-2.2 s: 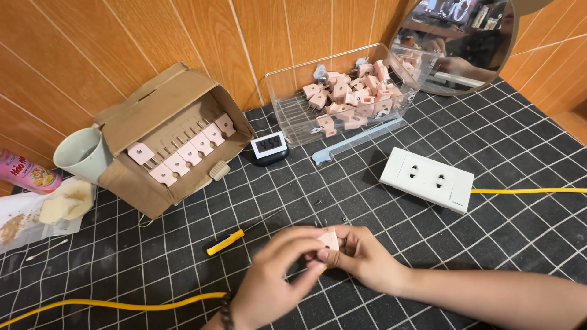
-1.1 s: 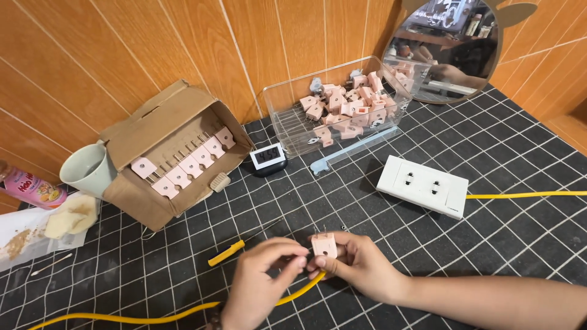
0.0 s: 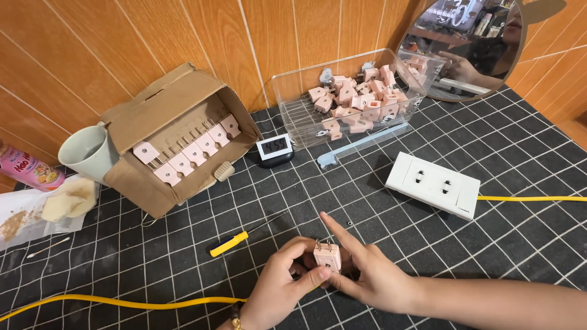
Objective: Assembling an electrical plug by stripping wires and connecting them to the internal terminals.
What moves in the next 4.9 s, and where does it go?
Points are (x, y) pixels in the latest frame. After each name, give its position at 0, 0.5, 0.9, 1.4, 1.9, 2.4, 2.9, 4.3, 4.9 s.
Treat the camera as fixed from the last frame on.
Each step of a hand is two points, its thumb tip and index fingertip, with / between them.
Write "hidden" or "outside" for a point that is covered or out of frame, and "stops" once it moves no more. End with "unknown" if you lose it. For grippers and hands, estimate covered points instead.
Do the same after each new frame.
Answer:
pink plug with yellow cord: (327, 258) (311, 247) (313, 249) (321, 260) (317, 254) (331, 262) (341, 213) (331, 223) (331, 225)
yellow and black screwdriver: (233, 241) (233, 241) (233, 241) (233, 241) (233, 241) (233, 241) (239, 236) (301, 259) (293, 272)
left hand: (330, 268)/(329, 255) (311, 247)/(319, 236) (314, 248)/(321, 242) (325, 266)/(320, 253) (318, 258)/(315, 245) (311, 271)/(315, 261) (239, 244)/(250, 227) (312, 274)/(297, 253) (308, 269)/(304, 268)
right hand: (325, 277)/(324, 213) (337, 261)/(327, 220) (369, 228)/(358, 230) (327, 248)/(324, 249) (330, 250)/(317, 253) (331, 282)/(331, 266) (339, 220)/(341, 219) (330, 240)/(334, 233) (331, 239)/(335, 236)

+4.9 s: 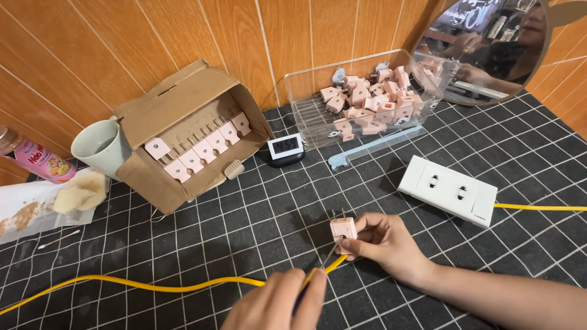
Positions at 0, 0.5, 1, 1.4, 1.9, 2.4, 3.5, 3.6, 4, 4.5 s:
yellow and black screwdriver: (307, 280) (310, 269) (305, 271) (312, 270) (307, 293) (308, 280) (316, 270) (316, 263) (308, 268) (323, 267)
left hand: (322, 278)/(317, 277) (313, 284)/(308, 263) (310, 273)/(306, 264) (317, 277)/(310, 267) (309, 277)/(322, 273) (332, 287)/(324, 258) (322, 277)/(328, 293) (334, 292)/(313, 249) (321, 277)/(303, 261) (326, 285)/(322, 279)
right hand: (343, 245)/(348, 242) (349, 236)/(348, 231) (349, 238)/(349, 227) (347, 240)/(351, 230) (347, 242)/(346, 232) (343, 245)/(346, 237) (341, 246)/(343, 240) stops

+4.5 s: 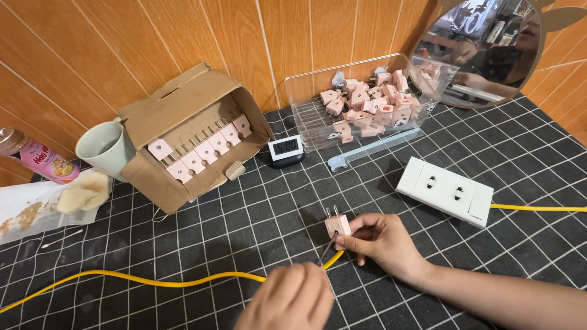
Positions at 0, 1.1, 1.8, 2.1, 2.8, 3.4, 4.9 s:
pink plug with yellow cord: (338, 228) (337, 230) (347, 227) (353, 222) (353, 232) (331, 291) (316, 256)
yellow and black screwdriver: (320, 262) (317, 255) (319, 254) (273, 229) (241, 218) stops
white power socket: (445, 191) (445, 191) (445, 191) (445, 191) (445, 191) (445, 191) (335, 258)
left hand: (323, 281)/(319, 275) (314, 255)/(306, 267) (315, 259)/(306, 256) (280, 237)/(281, 222) (353, 305)/(358, 299) (338, 307)/(331, 282) (312, 298)/(288, 244)
right hand: (337, 242)/(341, 240) (335, 244)/(342, 241) (345, 240)/(355, 234) (350, 224)/(339, 212) (363, 217)/(329, 209) (347, 279)/(338, 253) (353, 280)/(347, 200)

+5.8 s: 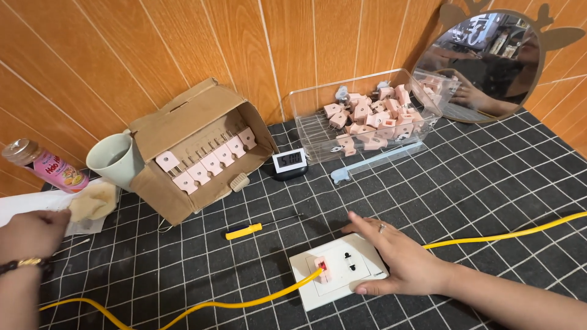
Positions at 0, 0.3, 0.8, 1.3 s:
pale fruit slice: (88, 207) (88, 205) (45, 201) (8, 203)
left hand: (69, 210)/(64, 226) (83, 207)/(81, 233) (42, 213)/(21, 209) outside/(8, 211)
right hand: (357, 292)/(351, 213) (357, 292)/(337, 240) (359, 291)/(338, 239) (359, 292)/(345, 220)

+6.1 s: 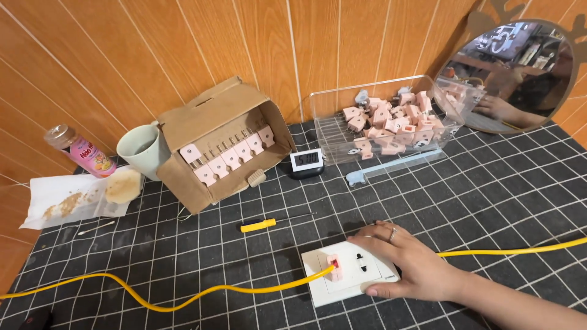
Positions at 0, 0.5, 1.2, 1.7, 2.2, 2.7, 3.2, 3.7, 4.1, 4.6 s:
pale fruit slice: hidden hidden (35, 204) (60, 198) (51, 206) (65, 201) (47, 193) (49, 197) (62, 205) (81, 191)
right hand: (366, 293)/(350, 239) (366, 294)/(364, 216) (366, 296)/(355, 237) (367, 297)/(361, 225) stops

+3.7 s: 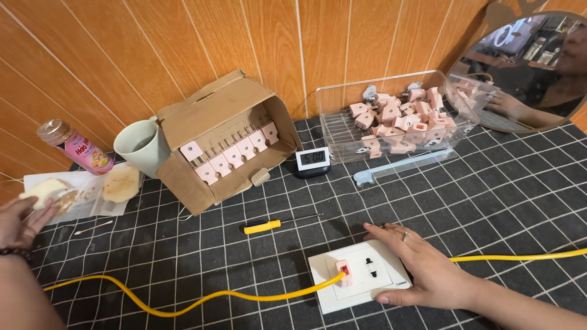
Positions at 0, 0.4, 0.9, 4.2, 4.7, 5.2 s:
pale fruit slice: (44, 192) (58, 201) (77, 186) hidden hidden (183, 319)
left hand: (40, 193)/(28, 193) (62, 206)/(52, 201) (75, 200)/(62, 197) unknown
right hand: (378, 301)/(370, 227) (378, 300)/(370, 225) (377, 301)/(369, 225) (380, 301)/(365, 234) (377, 297)/(358, 247) (379, 299)/(364, 233)

